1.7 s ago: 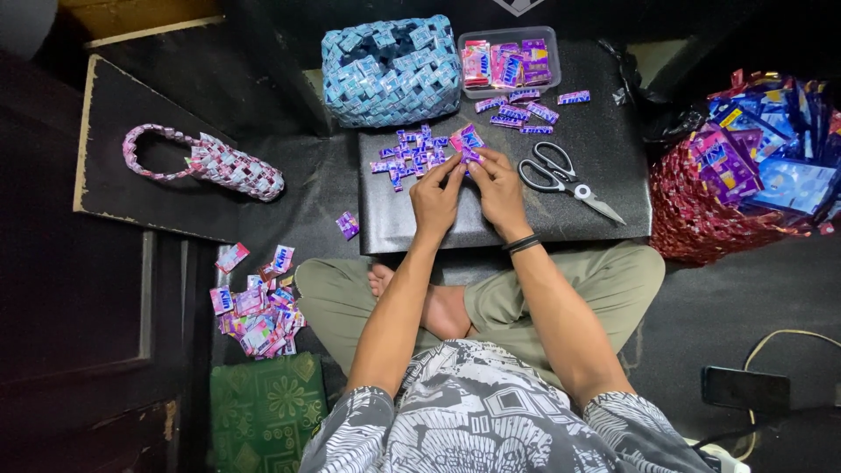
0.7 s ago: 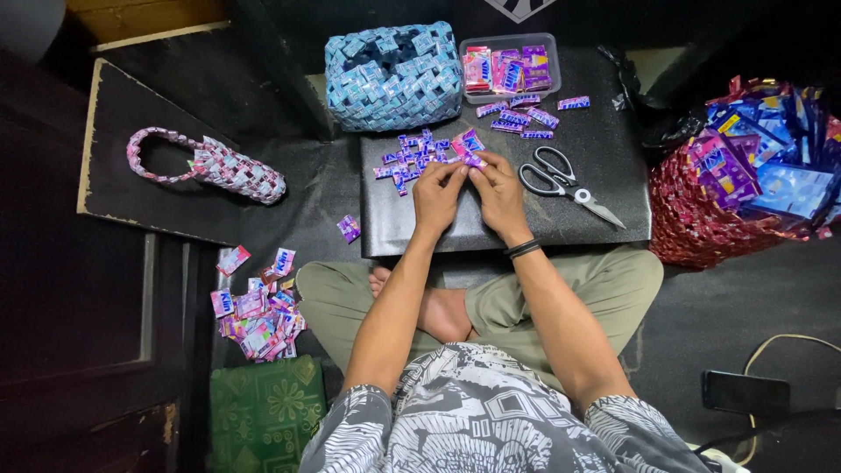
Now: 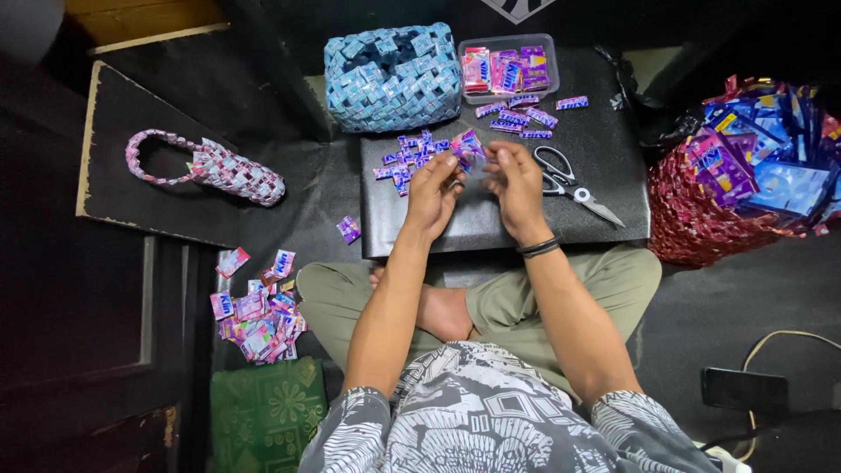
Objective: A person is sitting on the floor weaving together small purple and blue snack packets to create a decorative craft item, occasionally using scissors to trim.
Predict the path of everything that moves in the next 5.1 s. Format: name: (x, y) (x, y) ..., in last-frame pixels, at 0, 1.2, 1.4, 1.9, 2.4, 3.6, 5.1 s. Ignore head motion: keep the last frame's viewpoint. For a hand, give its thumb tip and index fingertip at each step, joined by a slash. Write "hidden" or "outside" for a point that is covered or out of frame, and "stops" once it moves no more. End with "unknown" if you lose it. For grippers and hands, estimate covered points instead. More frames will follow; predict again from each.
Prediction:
purple and pink Klin packet: (469, 152) (471, 157) (471, 157) (484, 202) (486, 198) (529, 164) hidden
left hand: (454, 160)/(458, 157) (458, 167)/(464, 162) (456, 167)/(464, 162) (487, 187)/(488, 181) (492, 178)/(491, 183) (526, 171)/(521, 154) (463, 155)/(467, 149)
right hand: (502, 151)/(493, 144) (493, 173)/(495, 154) (497, 168)/(498, 155) (494, 184)/(496, 167) (494, 187)/(495, 179) (534, 170)/(546, 141) (552, 112)/(547, 109)

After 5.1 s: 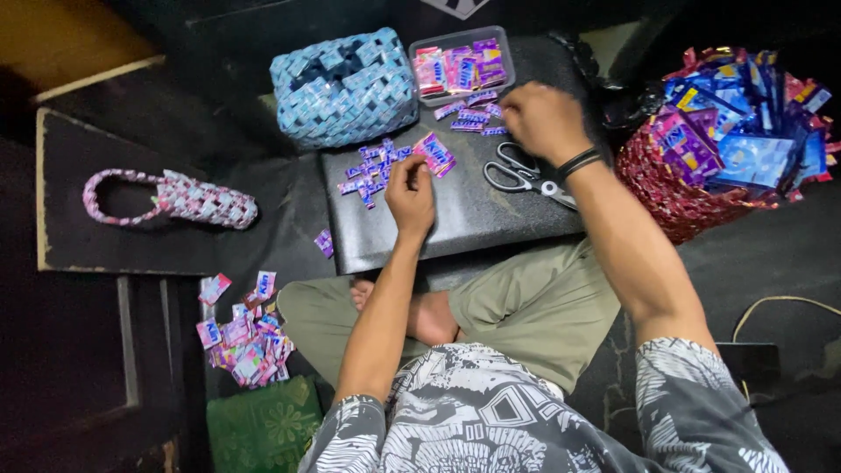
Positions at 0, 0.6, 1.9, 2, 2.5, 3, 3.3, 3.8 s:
left hand: (422, 165)/(425, 159) (400, 175)/(400, 167) (429, 156)/(422, 151) (423, 155)/(419, 152) (405, 154)/(405, 153) (414, 152)/(413, 149) (413, 158)/(408, 152) (405, 159)/(403, 153)
right hand: (507, 111)/(503, 107) (438, 157)/(449, 145) (441, 149)/(439, 160) (443, 147)/(439, 156) (449, 136)/(446, 131) (445, 141)/(445, 138) (448, 147)/(451, 135) (442, 168)/(435, 144)

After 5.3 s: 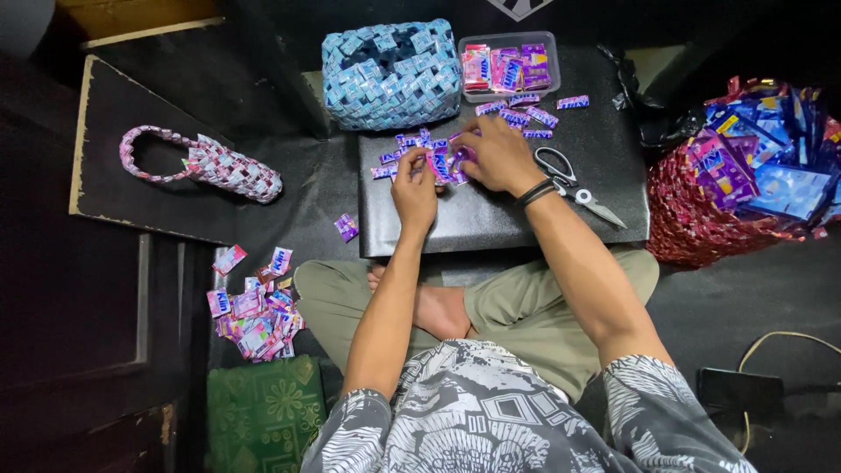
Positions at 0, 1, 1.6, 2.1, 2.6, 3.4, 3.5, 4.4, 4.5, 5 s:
pink and purple Klin wrapper: (443, 163) (481, 156) (495, 164) (510, 175) (649, 107) hidden hidden hidden hidden hidden
left hand: (428, 161)/(427, 152) (472, 149)/(474, 145) (483, 152)/(489, 144) (509, 171)/(505, 157) (513, 160)/(514, 149) (480, 153)/(489, 144) (473, 150)/(481, 141) (467, 151)/(452, 128) (473, 144)/(468, 127) (486, 142)/(480, 136)
right hand: (464, 165)/(459, 145) (515, 140)/(510, 143) (502, 165)/(499, 141) (520, 164)/(520, 152) (674, 105)/(674, 96) (553, 124)/(554, 116) (507, 141)/(518, 129) (481, 149)/(477, 167) (487, 145)/(481, 161) (492, 141)/(502, 138)

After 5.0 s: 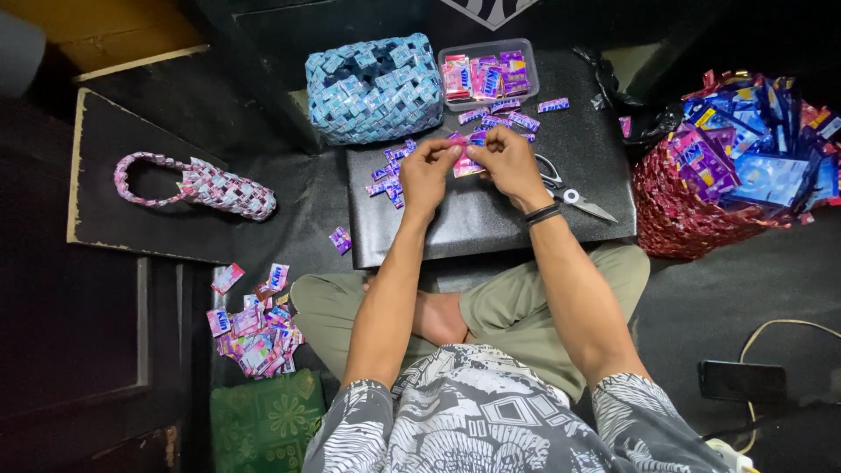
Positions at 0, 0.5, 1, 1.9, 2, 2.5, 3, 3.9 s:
pink and purple Klin packet: (467, 156) (492, 139) (473, 149) (465, 154) (466, 154) (478, 145) (476, 152) (597, 96)
left hand: (464, 150)/(457, 144) (454, 147)/(452, 134) (469, 150)/(467, 142) (455, 158)/(454, 152) (454, 158)/(451, 152) (450, 160)/(448, 147) (468, 163)/(468, 161) (475, 160)/(477, 156)
right hand: (469, 148)/(479, 144) (498, 140)/(506, 124) (478, 145)/(488, 147) (480, 141)/(481, 147) (480, 142)/(481, 147) (490, 133)/(490, 138) (489, 140)/(490, 131) (613, 95)/(615, 97)

